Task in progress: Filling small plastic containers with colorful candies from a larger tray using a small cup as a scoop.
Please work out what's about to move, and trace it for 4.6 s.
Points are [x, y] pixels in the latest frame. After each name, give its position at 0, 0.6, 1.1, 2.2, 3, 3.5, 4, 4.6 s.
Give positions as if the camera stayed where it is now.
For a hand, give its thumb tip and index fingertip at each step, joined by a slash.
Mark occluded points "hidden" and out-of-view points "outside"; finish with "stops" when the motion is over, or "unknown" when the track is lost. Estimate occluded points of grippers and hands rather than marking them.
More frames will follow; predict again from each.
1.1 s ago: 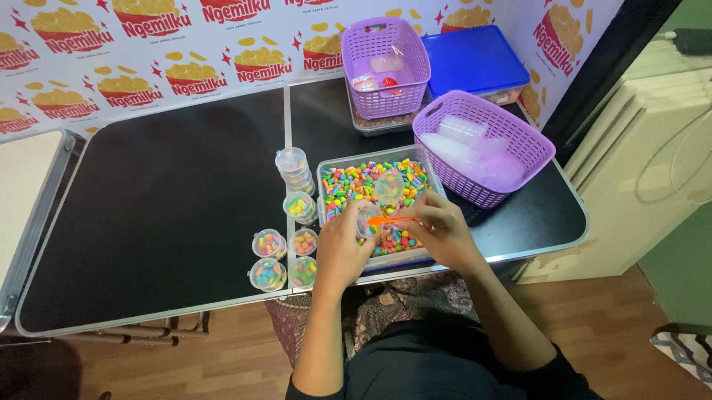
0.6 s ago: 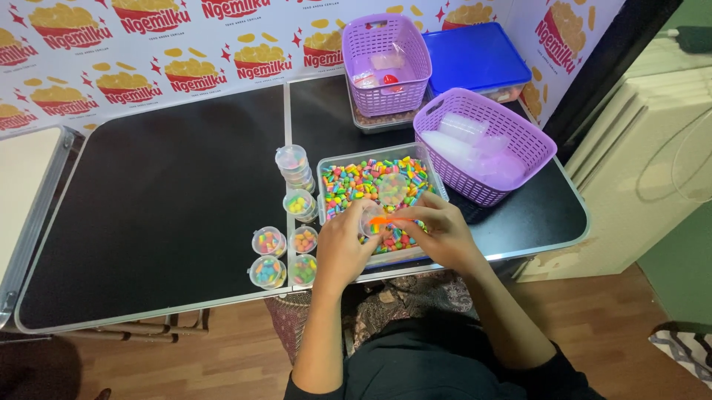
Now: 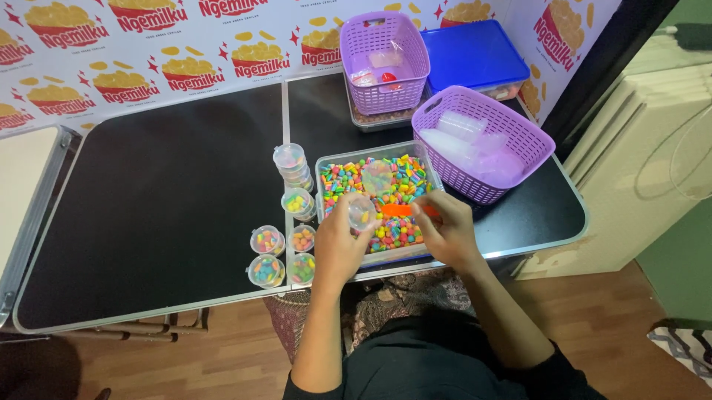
small orange scoop: [402, 210] [394, 219] [391, 226] [393, 227] [363, 224] [401, 201] [387, 220] [395, 219]
left hand: [383, 224]/[367, 198] [376, 221]/[355, 198] [375, 224]/[355, 198] [376, 224]/[355, 200] [378, 230]/[362, 205] [378, 224]/[355, 202] stops
right hand: [409, 208]/[405, 210] [398, 218]/[393, 217] [394, 225]/[386, 221] [391, 222]/[394, 232] [374, 223]/[368, 222] [404, 203]/[405, 202] [380, 223]/[377, 218] [383, 217]/[384, 223]

